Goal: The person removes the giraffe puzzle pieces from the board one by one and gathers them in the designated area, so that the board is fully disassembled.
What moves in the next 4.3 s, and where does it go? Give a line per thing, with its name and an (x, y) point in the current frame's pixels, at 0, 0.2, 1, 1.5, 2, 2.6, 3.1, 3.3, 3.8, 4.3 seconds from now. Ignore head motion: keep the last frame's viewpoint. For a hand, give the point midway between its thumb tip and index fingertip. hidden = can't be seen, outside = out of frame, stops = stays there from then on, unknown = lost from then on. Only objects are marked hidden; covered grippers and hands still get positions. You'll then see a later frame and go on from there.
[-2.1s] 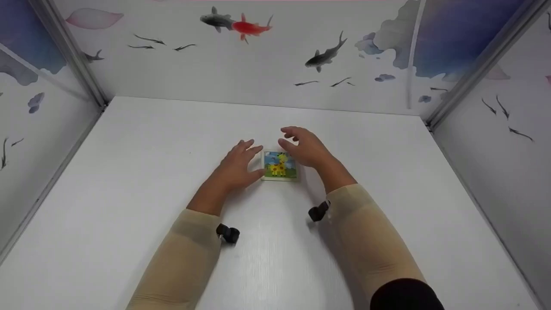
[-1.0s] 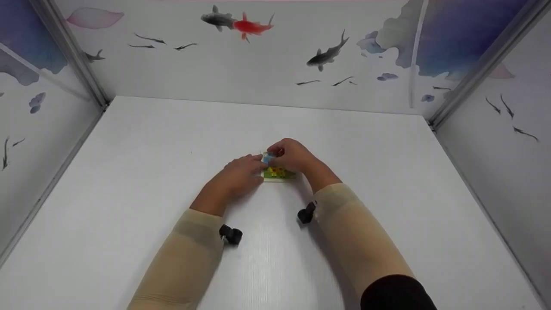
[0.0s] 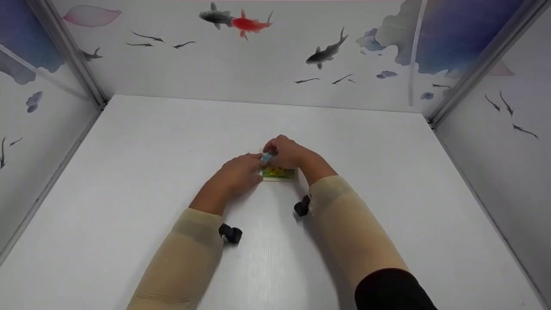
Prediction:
blue sky and cloud puzzle piece: (266, 158) (267, 157) (267, 157) (267, 157) (267, 154) (291, 145) (307, 148) (310, 149) stops
right hand: (270, 159) (270, 159) (271, 155) (274, 155) (273, 152) (299, 140) (316, 140) stops

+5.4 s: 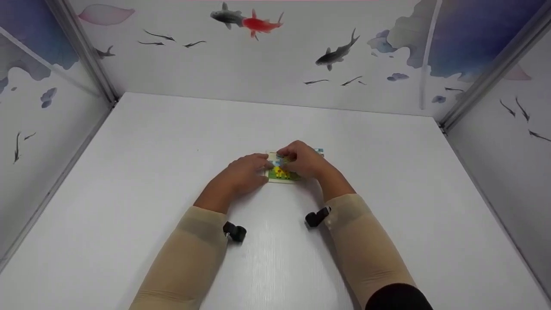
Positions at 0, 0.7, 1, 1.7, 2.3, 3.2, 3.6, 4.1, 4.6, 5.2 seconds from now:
giraffe head puzzle piece: (282, 158) (282, 159) (282, 159) (282, 156) (297, 148) (337, 152) stops
right hand: (283, 161) (282, 162) (283, 162) (288, 154) (305, 143) (346, 144) (344, 146) (335, 144) (303, 145) (295, 161)

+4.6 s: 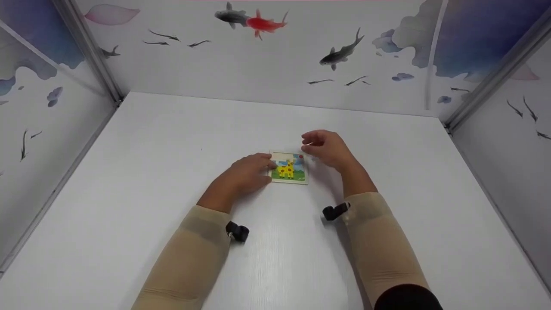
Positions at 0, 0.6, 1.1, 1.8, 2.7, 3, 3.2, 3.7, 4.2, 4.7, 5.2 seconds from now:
blue puzzle piece with red sun: (299, 158) (299, 158) (299, 159) (299, 159) (299, 159) (298, 159) (298, 158) (301, 154) (320, 141) (356, 148) (356, 157)
right hand: (306, 145) (299, 161) (297, 165) (297, 167) (299, 166) (299, 164) (298, 161) (304, 153) (325, 138) (362, 141) (362, 150)

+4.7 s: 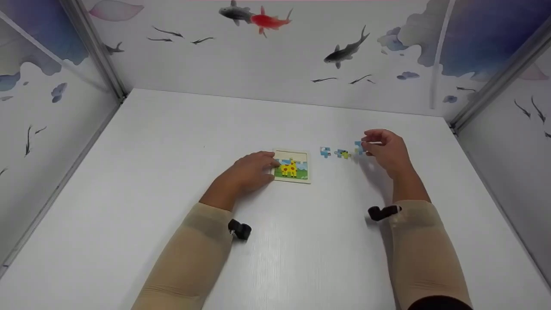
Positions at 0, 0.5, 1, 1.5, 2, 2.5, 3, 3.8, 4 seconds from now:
right hand: (366, 140) (366, 149) (367, 149) (346, 142) (308, 146) (290, 148) (287, 163) stops

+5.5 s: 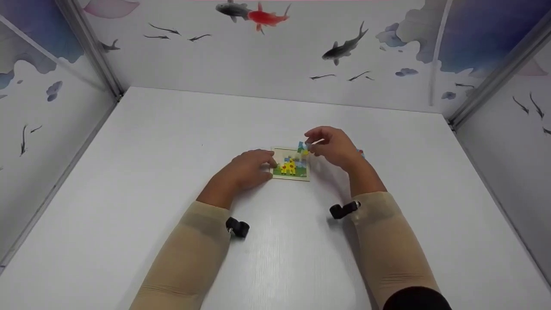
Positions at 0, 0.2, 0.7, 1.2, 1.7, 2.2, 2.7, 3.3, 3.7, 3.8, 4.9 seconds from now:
blue, green and yellow puzzle piece: (303, 149) (314, 150) (325, 160) (326, 163) stops
right hand: (311, 144) (321, 146) (332, 156) (332, 157) (328, 154) (296, 154) (293, 163) stops

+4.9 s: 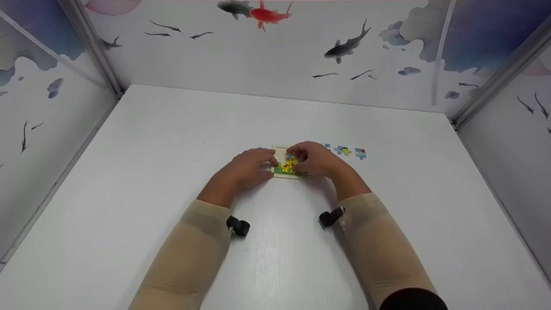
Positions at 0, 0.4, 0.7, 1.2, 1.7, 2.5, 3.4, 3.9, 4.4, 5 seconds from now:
yellow giraffe body puzzle piece: (291, 161) (291, 161) (292, 160) (293, 158) (308, 151) (344, 160) (344, 165) hidden hidden hidden
right hand: (294, 162) (292, 164) (293, 163) (294, 161) (309, 153) (347, 162) (348, 167) (325, 163) (302, 163) (303, 165)

